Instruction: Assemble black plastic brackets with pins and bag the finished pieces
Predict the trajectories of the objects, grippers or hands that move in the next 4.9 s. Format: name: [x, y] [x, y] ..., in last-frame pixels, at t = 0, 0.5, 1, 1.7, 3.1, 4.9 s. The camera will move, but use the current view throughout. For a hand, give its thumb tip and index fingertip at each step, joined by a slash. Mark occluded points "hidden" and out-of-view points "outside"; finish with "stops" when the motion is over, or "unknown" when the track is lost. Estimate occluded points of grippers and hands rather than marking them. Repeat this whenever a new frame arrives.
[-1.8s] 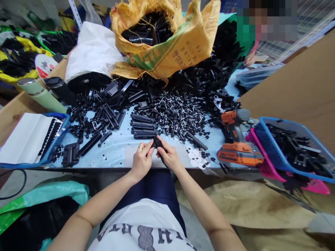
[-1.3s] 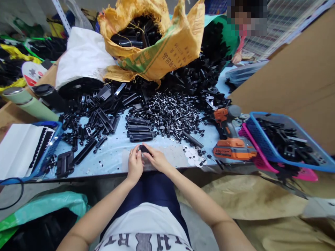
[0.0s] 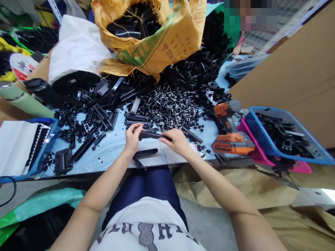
black plastic bracket: [145, 153] [148, 153] [145, 155] [153, 150] [148, 151] [144, 152]
black plastic strip: [151, 135] [168, 161] [169, 161] [171, 154] [170, 160] [170, 160]
left hand: [142, 125]/[143, 125] [153, 156]/[154, 151] [161, 170]/[158, 152] [164, 135]/[164, 133] [139, 150]/[141, 147] [146, 159]/[144, 158]
right hand: [159, 137]/[161, 135] [169, 165]/[169, 160] [167, 166]/[168, 162] [170, 150]/[171, 147] [161, 146]/[159, 147] [146, 161]/[141, 151]

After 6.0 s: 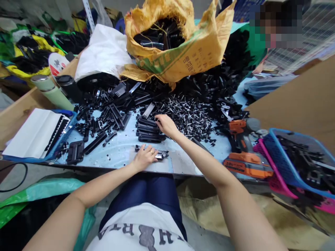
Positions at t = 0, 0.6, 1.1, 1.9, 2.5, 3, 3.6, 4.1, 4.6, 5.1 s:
black plastic bracket: hidden [146, 118] [170, 168] [177, 161] [169, 158] [167, 159] [165, 160] [164, 158] [156, 158] [151, 159]
black plastic strip: hidden hidden hidden hidden hidden hidden hidden [206, 117] [180, 163] [168, 168]
left hand: [158, 158]/[159, 149] [108, 112]/[104, 110] [136, 137]/[136, 134] [172, 162]/[175, 152] [165, 158]/[168, 152] [163, 164]/[169, 158] [164, 162]/[170, 160] [163, 161]/[167, 157] [157, 161]/[159, 156] [168, 175]/[164, 159]
right hand: [156, 122]/[153, 118] [146, 111]/[142, 108] [176, 168]/[166, 163] [181, 162]/[175, 150] [169, 166]/[168, 151] [199, 112]/[201, 105] [204, 83]/[204, 83] [218, 118]/[214, 113] [187, 167]/[189, 162] [171, 173]/[175, 169]

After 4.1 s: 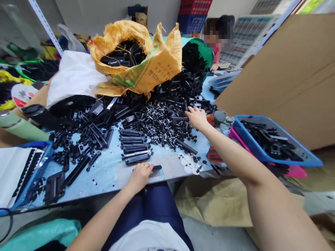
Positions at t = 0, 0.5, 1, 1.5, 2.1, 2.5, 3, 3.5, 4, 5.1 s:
black plastic bracket: [152, 168] [144, 170] [138, 173] [138, 174] [151, 167] [151, 167] [151, 167] [151, 167] [152, 167] [145, 173]
black plastic strip: [181, 119] [168, 171] [158, 178] [157, 175] [171, 175] stops
left hand: [150, 172]/[154, 167] [145, 173]/[146, 167] [158, 186]/[151, 169] [155, 180]/[150, 169] [155, 142]/[157, 142] [133, 164]/[137, 163] [141, 167]/[143, 165] [141, 167]/[142, 163] [165, 175]/[161, 164] [142, 182]/[139, 187]
right hand: [190, 118]/[186, 115] [173, 172]/[174, 166] [160, 182]/[164, 176] [161, 177]/[163, 173] [173, 153]/[172, 151] [172, 151]/[172, 149] [169, 157]/[167, 155] [165, 163]/[163, 166] [166, 175]/[161, 164] [139, 178]/[133, 168]

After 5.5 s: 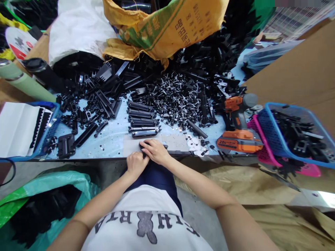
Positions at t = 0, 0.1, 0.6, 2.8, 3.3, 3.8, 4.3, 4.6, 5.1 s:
orange cordless drill: [238, 123] [238, 123] [238, 123] [252, 118] [155, 88] [144, 84] [141, 94] [141, 101] [140, 102]
black plastic strip: [180, 153] [180, 153] [168, 155] hidden hidden hidden hidden hidden hidden
left hand: [145, 153]/[142, 157] [145, 153]/[143, 156] [156, 155]/[157, 147] [152, 119]/[146, 110] [154, 123]/[147, 111] [155, 124]/[146, 111] [153, 124]/[144, 115] [150, 141]/[138, 125] unknown
right hand: [143, 151]/[140, 143] [143, 151]/[139, 144] [166, 158]/[174, 150] [231, 109]/[237, 108] [141, 99]/[144, 95] [134, 94]/[136, 90] [131, 105]/[135, 103] [132, 113]/[134, 111] [129, 115]/[131, 112]

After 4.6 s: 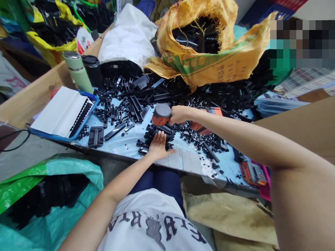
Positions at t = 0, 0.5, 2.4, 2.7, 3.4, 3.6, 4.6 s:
orange cordless drill: [181, 117] [179, 117] hidden [210, 122] [208, 134] [210, 139] [232, 172]

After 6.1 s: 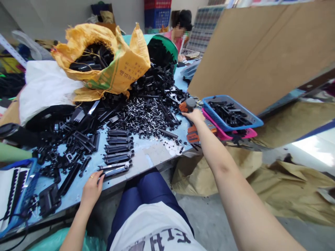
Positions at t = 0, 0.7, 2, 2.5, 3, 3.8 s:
orange cordless drill: [195, 119] [190, 127] [190, 127] hidden hidden hidden
bunch of assembled black brackets: [118, 153] [117, 154] [115, 184] outside outside hidden
green woven bag: [65, 241] [65, 241] [65, 241] [65, 241] outside outside
left hand: [104, 177]/[104, 173] [104, 210]/[99, 202] unknown
right hand: [183, 115]/[193, 112] [112, 140]/[110, 138] [106, 186]/[107, 175] outside outside/[69, 244] [67, 245]/[75, 239]

